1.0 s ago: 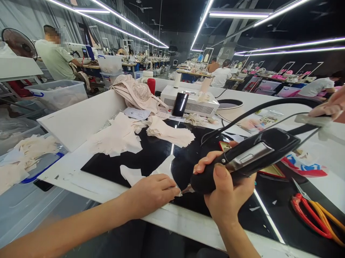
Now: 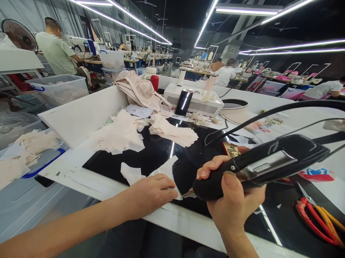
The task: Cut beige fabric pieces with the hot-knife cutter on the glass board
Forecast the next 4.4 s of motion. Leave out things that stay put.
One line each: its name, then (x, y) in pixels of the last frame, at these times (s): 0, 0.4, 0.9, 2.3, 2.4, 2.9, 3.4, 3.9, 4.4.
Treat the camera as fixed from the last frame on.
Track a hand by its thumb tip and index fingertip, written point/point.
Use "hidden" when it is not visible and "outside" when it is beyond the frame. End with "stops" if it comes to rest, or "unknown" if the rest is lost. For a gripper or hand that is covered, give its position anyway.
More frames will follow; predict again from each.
black hot-knife cutter: (258, 167) (259, 169) (257, 169) (235, 155) (234, 155) (234, 154) (227, 150) (226, 152) (229, 152)
beige fabric piece: (157, 175) (157, 175) (156, 176) (154, 175) (153, 175) (154, 175) (154, 175) (163, 184) (153, 194)
left hand: (169, 194)/(175, 197) (169, 195)/(178, 197) (166, 196)/(173, 200) (157, 190)/(173, 197) (158, 191)/(172, 197) (159, 192)/(172, 197) (158, 192)/(172, 196) (166, 193)/(167, 191) (155, 175)/(165, 181)
right hand: (222, 166)/(240, 150) (221, 169)/(239, 152) (220, 168)/(236, 150) (208, 154)/(225, 141) (208, 155)/(225, 139) (207, 153)/(222, 142) (204, 148)/(219, 138) (201, 152)/(216, 140) (202, 153)/(218, 139)

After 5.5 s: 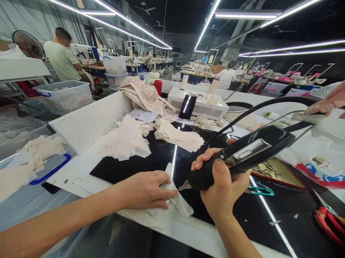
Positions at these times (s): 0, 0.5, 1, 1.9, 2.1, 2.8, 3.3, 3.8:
black hot-knife cutter: (240, 157) (229, 150) (219, 145) (240, 142) (271, 142) (282, 144) stops
beige fabric piece: (164, 203) (165, 203) (165, 202) (163, 200) (165, 202) (177, 180) (160, 175) (176, 126)
left hand: (168, 208)/(176, 194) (169, 209)/(177, 195) (170, 210)/(178, 195) (168, 191)/(175, 185) (170, 185)/(168, 186) (174, 169)/(165, 162) (156, 157)/(145, 160) (166, 115)/(159, 118)
right hand: (213, 156)/(225, 147) (203, 150)/(218, 142) (198, 146)/(211, 141) (216, 142)/(228, 140) (252, 151)/(288, 135) (177, 168)/(168, 167) (158, 169)/(160, 176) (193, 126)/(186, 124)

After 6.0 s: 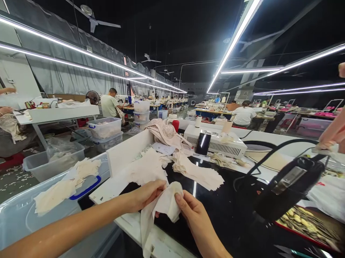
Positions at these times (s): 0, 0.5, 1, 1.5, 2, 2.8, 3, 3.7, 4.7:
black hot-knife cutter: (288, 188) (288, 188) (288, 188) (288, 188) (267, 181) (237, 169) (231, 168) stops
beige fabric piece: (161, 208) (158, 217) (163, 216) (187, 224) (195, 235) (195, 234) stops
left hand: (170, 185)/(165, 196) (175, 190)/(163, 200) (175, 190)/(168, 202) (200, 209)/(203, 213) (207, 235)/(209, 238) (216, 235)/(215, 233) (216, 232)/(217, 232) (215, 228)/(216, 228) (216, 233)/(215, 230)
right hand: (176, 194)/(172, 203) (170, 212)/(170, 221) (171, 227)/(175, 235) (221, 248)/(220, 250) unknown

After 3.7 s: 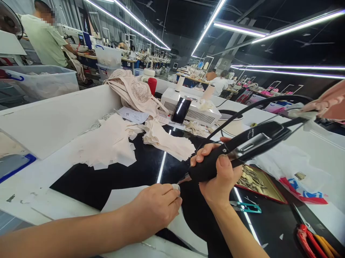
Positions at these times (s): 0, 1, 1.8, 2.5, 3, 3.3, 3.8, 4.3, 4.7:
beige fabric piece: (158, 209) (158, 209) (155, 209) (153, 208) stops
left hand: (181, 203)/(181, 201) (181, 206)/(180, 201) (172, 202)/(175, 200) (173, 207)/(174, 197) (172, 206)/(170, 201) (172, 204)/(173, 197) (171, 203)/(173, 197) (170, 203)/(172, 197) (168, 201)/(171, 197)
right hand: (217, 151)/(219, 144) (217, 154)/(221, 149) (211, 155)/(217, 145) (210, 155)/(216, 143) (211, 154)/(216, 144) (209, 153)/(216, 147) (207, 152)/(214, 146) (202, 154)/(209, 144) (203, 153)/(210, 146)

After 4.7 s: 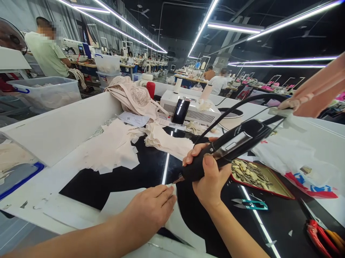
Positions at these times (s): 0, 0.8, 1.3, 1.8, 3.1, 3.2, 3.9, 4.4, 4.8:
black hot-knife cutter: (225, 150) (241, 151) (294, 197) (297, 204) (293, 202) (293, 202) (301, 202) (313, 211) (303, 211)
beige fabric piece: (156, 211) (150, 205) (147, 205) (142, 202) stops
left hand: (172, 202)/(175, 197) (167, 201)/(173, 192) (167, 202)/(172, 190) (185, 228)/(184, 234) (187, 219)/(184, 229) (186, 218)/(184, 228) (189, 221)/(185, 228) (187, 221)/(184, 227) (182, 217)/(181, 224)
right hand: (202, 152)/(209, 145) (215, 154)/(221, 146) (257, 200)/(252, 176) (257, 207)/(254, 182) (256, 205)/(254, 180) (256, 204)/(254, 181) (263, 205)/(259, 183) (268, 212)/(261, 186) (261, 214)/(257, 187)

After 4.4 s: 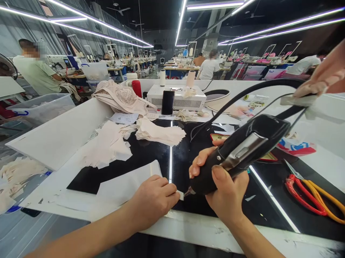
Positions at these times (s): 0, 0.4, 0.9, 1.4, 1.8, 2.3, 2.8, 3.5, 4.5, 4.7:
black hot-knife cutter: (240, 154) (234, 156) (236, 156) (228, 157) (229, 157) (233, 158) (234, 158) (234, 158) (217, 145) (215, 144)
left hand: (176, 193)/(175, 199) (172, 191)/(172, 197) (163, 187)/(164, 193) (163, 184)/(163, 191) (166, 187)/(169, 195) (167, 192)/(170, 198) (168, 191)/(171, 195) (169, 191)/(166, 195) (175, 207)/(173, 196) (174, 206)/(173, 197)
right hand: (209, 162)/(214, 147) (205, 165)/(211, 149) (207, 167)/(212, 150) (204, 168)/(210, 149) (205, 169)/(211, 149) (208, 172)/(212, 151) (208, 171)/(212, 151) (208, 171)/(213, 151) (192, 154)/(201, 140) (189, 154)/(199, 140)

